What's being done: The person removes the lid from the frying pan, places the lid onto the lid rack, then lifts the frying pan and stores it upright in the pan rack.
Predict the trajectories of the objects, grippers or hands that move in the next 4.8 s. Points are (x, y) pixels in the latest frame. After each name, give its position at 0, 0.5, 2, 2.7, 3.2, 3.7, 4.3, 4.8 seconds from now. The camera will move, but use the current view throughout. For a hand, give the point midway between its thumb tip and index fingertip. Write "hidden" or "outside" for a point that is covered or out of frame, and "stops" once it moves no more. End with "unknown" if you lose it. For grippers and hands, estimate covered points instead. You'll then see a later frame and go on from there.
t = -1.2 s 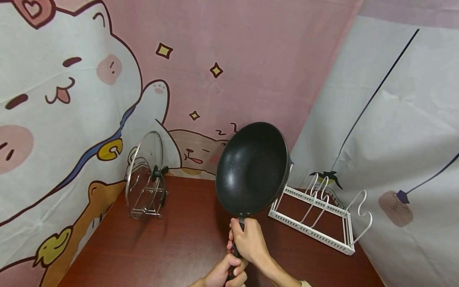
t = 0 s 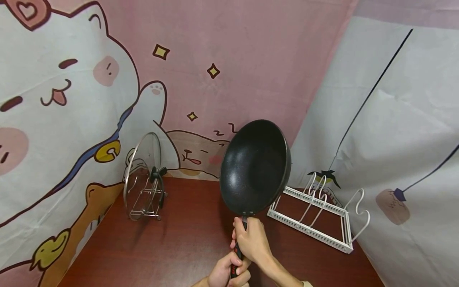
black frying pan: (255, 167) (257, 166) (262, 161) (268, 160) (274, 160) (280, 159) (288, 159) (295, 157)
left hand: (244, 269) (244, 268) (245, 262) (249, 263) (253, 263) (258, 262) (266, 262) (272, 260)
right hand: (239, 226) (239, 226) (244, 221) (248, 221) (253, 221) (258, 220) (266, 219) (272, 217)

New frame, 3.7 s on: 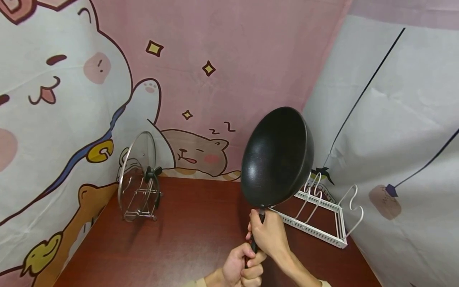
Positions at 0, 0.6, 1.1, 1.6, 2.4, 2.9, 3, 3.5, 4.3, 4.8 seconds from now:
black frying pan: (277, 158) (285, 157) (292, 156) (296, 154) (299, 151) (304, 151) (305, 151) (308, 151) (317, 153) (317, 155)
left hand: (256, 261) (265, 261) (270, 259) (275, 258) (278, 255) (283, 255) (284, 255) (286, 254) (287, 252) (285, 250)
right hand: (256, 219) (264, 218) (269, 215) (275, 217) (280, 212) (284, 212) (285, 212) (289, 211) (293, 211) (294, 212)

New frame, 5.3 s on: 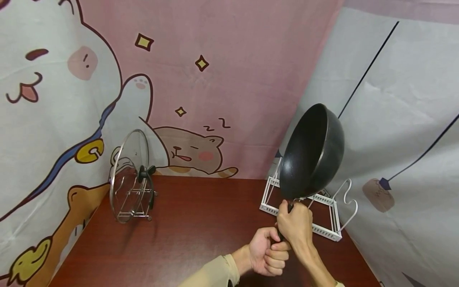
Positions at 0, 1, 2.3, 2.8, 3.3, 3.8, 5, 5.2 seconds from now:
black frying pan: (311, 154) (307, 158) (302, 162) (300, 164) (298, 165) (297, 167) (293, 172) (293, 172)
left hand: (280, 246) (278, 245) (273, 244) (271, 243) (270, 244) (268, 245) stops
right hand: (288, 208) (286, 210) (281, 211) (280, 211) (280, 214) (279, 215) (277, 218) (276, 219)

